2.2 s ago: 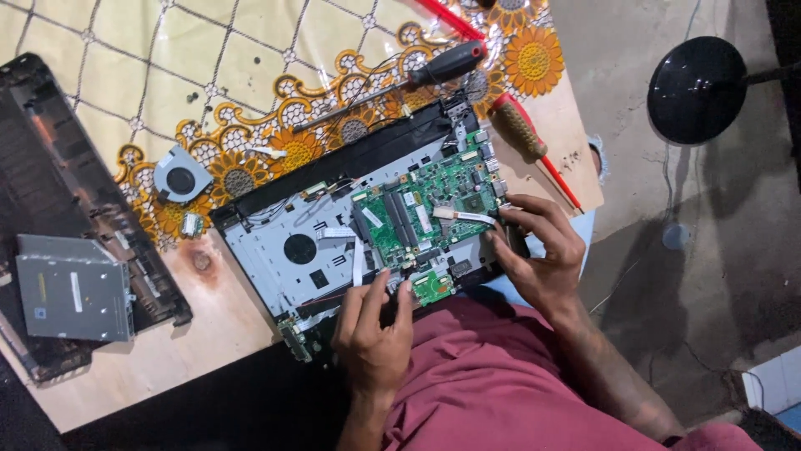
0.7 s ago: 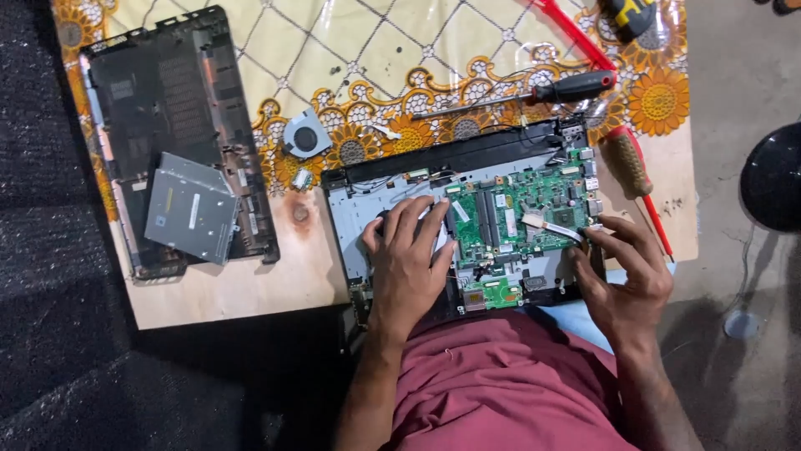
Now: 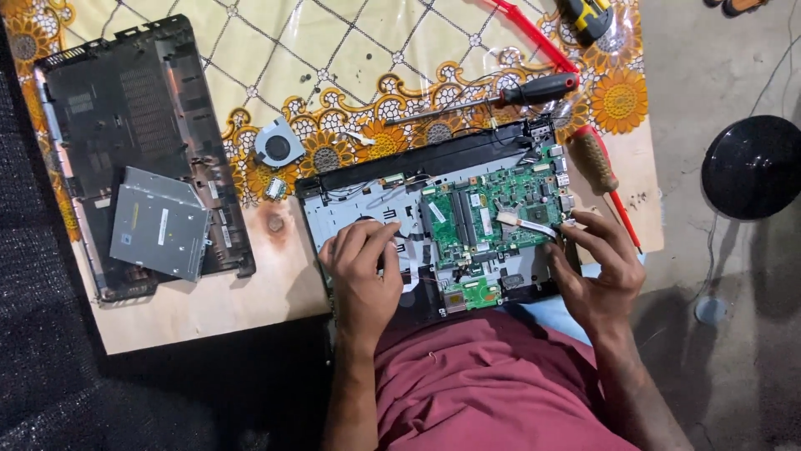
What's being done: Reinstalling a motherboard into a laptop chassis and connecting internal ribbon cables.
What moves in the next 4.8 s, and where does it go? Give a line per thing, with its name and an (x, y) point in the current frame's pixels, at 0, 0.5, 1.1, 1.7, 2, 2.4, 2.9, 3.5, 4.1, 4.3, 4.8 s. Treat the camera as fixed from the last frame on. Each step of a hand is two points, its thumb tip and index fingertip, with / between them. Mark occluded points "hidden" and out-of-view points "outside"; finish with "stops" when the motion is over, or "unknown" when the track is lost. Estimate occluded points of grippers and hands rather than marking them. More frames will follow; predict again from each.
left hand: (390, 242)/(401, 225) (427, 242)/(416, 221) (396, 191)/(393, 181) (425, 212)/(406, 190) (430, 215)/(406, 184) (429, 216)/(400, 176) (426, 215)/(399, 177) (429, 216)/(406, 182) (426, 221)/(413, 192) stops
right hand: (549, 240)/(562, 223) (549, 238)/(560, 223) (548, 237)/(559, 228) (552, 235)/(567, 226) (549, 234)/(562, 225) (548, 233)/(559, 217) (548, 238)/(560, 220) (553, 245)/(566, 240) (550, 244)/(557, 240) (552, 240)/(558, 236) (551, 238)/(558, 232)

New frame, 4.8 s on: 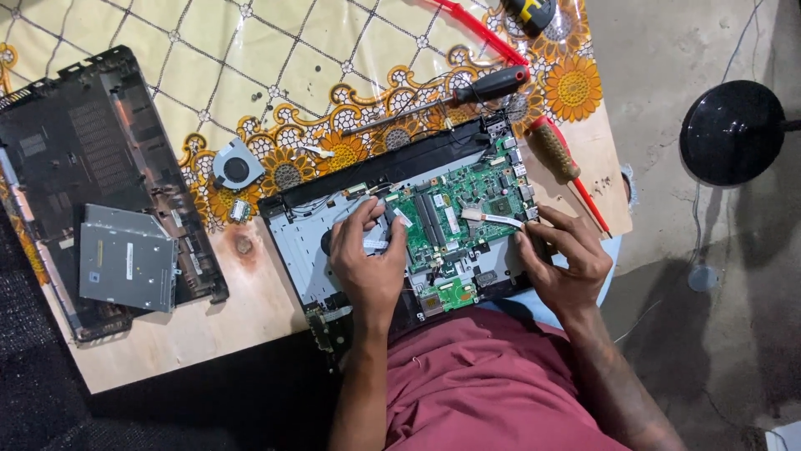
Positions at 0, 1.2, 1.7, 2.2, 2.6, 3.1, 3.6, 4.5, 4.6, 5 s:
green laptop motherboard: (458, 213) (473, 217) (489, 216) (505, 205) (510, 203) (503, 202) (496, 201) (486, 203) (484, 201) (479, 201)
left hand: (396, 220)/(375, 199) (509, 220)/(502, 180) (500, 224)/(497, 178) (513, 228)/(498, 180) (514, 225)/(505, 176) (512, 225)/(505, 175) (516, 224)/(503, 174) (520, 220)/(512, 170) stops
right hand: (520, 229)/(527, 223) (531, 236)/(537, 216) (538, 254)/(549, 236) (550, 260)/(562, 241) (549, 259)/(561, 240) (543, 259)/(558, 237) (542, 253)/(555, 232) (544, 170)/(539, 151) (541, 168)/(539, 149) (536, 170)/(536, 150)

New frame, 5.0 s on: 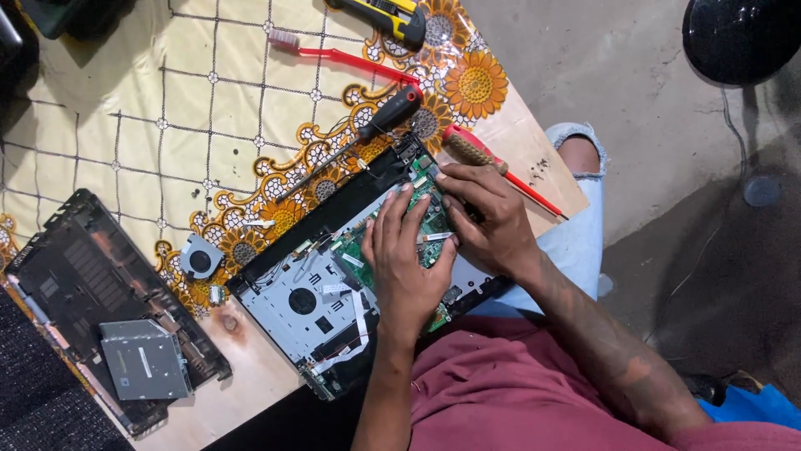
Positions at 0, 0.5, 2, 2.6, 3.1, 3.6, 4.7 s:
green laptop motherboard: (400, 239) (396, 237) (424, 225) (409, 232) (408, 229) (408, 229) (434, 207)
left hand: (454, 239)/(429, 197) (453, 234)/(428, 196) (444, 238)/(422, 199) (443, 235)/(423, 203) (421, 227)/(420, 194) (450, 222)/(420, 197) (451, 204)/(418, 198)
right hand: (445, 195)/(437, 178) (457, 199)/(439, 179) (469, 242)/(471, 212) (463, 237)/(471, 195) (509, 221)/(502, 194) (472, 253)/(484, 226) (480, 251)/(488, 215)

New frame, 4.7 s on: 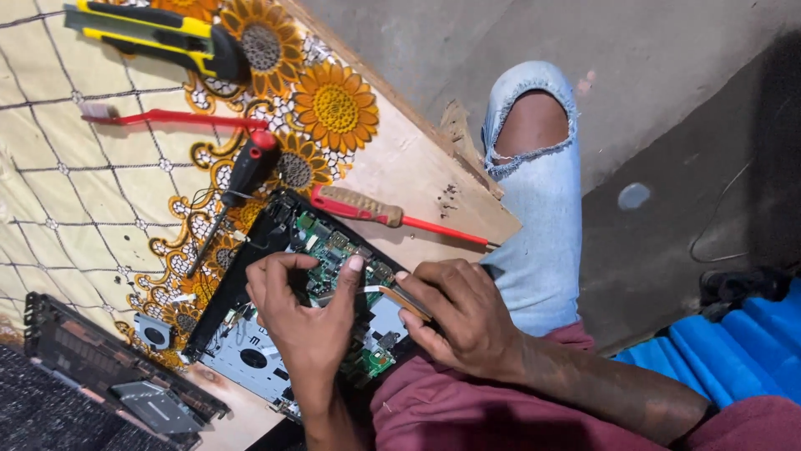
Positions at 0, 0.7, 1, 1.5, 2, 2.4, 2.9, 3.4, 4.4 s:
green laptop motherboard: (334, 282) (338, 267) (343, 267) (341, 288) (346, 287) (353, 281) (354, 275) (351, 275) (358, 281)
left hand: (360, 262)/(318, 270) (364, 255)/(331, 268) (367, 255)/(332, 269) (338, 303)/(315, 286) (358, 313)/(324, 285) (360, 310)/(329, 285) (366, 302)/(336, 279) (366, 301)/(336, 279) (367, 310)/(336, 288)
right hand: (406, 313)/(400, 276) (420, 306)/(411, 271) (420, 307)/(413, 272) (418, 329)/(410, 275) (403, 307)/(405, 262) (413, 302)/(414, 261) (422, 289)/(417, 251) (420, 293)/(415, 251) (426, 296)/(419, 269)

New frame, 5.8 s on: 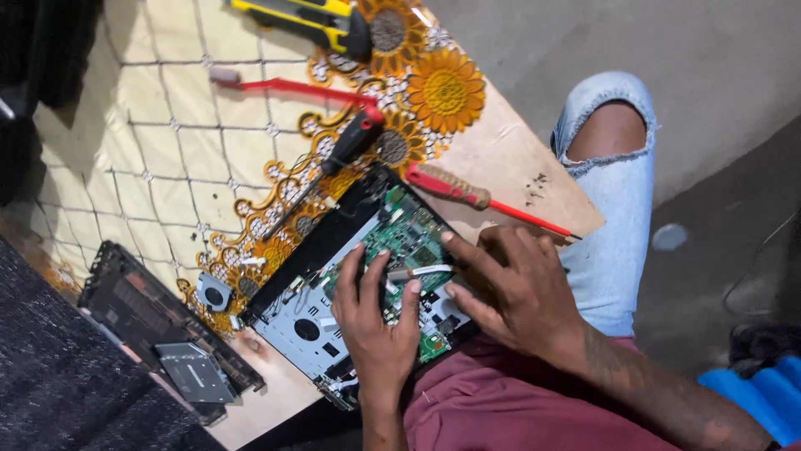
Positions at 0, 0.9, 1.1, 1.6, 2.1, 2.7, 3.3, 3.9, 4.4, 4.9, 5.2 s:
left hand: (416, 283)/(388, 253) (383, 232)/(383, 209) (389, 225)/(389, 206) (379, 220)/(385, 204) (380, 212)/(384, 195) (388, 220)/(392, 199) (399, 204)/(403, 194) (331, 287)/(329, 270) (372, 307)/(357, 283) (317, 284)/(309, 269) (317, 269)/(320, 257)
right hand: (451, 290)/(446, 234) (450, 278)/(444, 229) (450, 279)/(443, 232) (455, 275)/(445, 230) (455, 271)/(448, 226) (456, 271)/(449, 226) (453, 271)/(445, 226) (454, 270)/(445, 227) (452, 269)/(440, 232) (457, 263)/(450, 224) (456, 261)/(449, 221)

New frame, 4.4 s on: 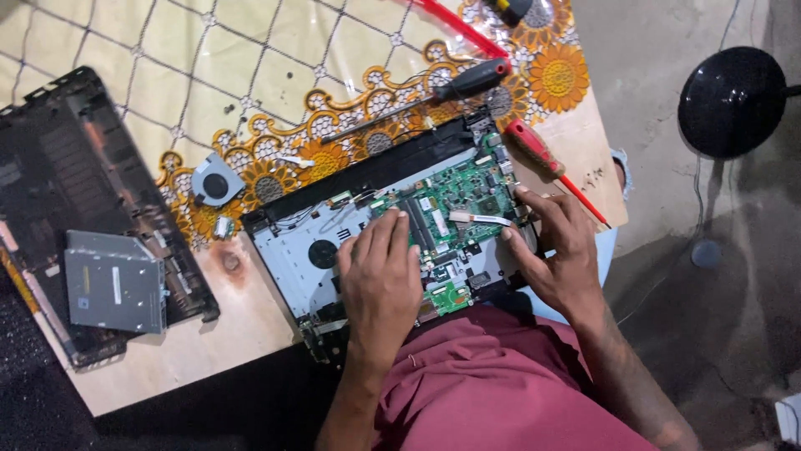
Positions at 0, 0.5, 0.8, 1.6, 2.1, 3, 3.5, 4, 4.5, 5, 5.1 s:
left hand: (414, 244)/(407, 217) (364, 203)/(363, 186) (366, 190)/(372, 181) (358, 195)/(369, 189) (362, 200)/(373, 193) (371, 201)/(379, 199) (378, 200)/(376, 192) (377, 209)/(380, 197) (374, 207)/(381, 198) (361, 203)/(368, 190) (358, 204)/(364, 192)

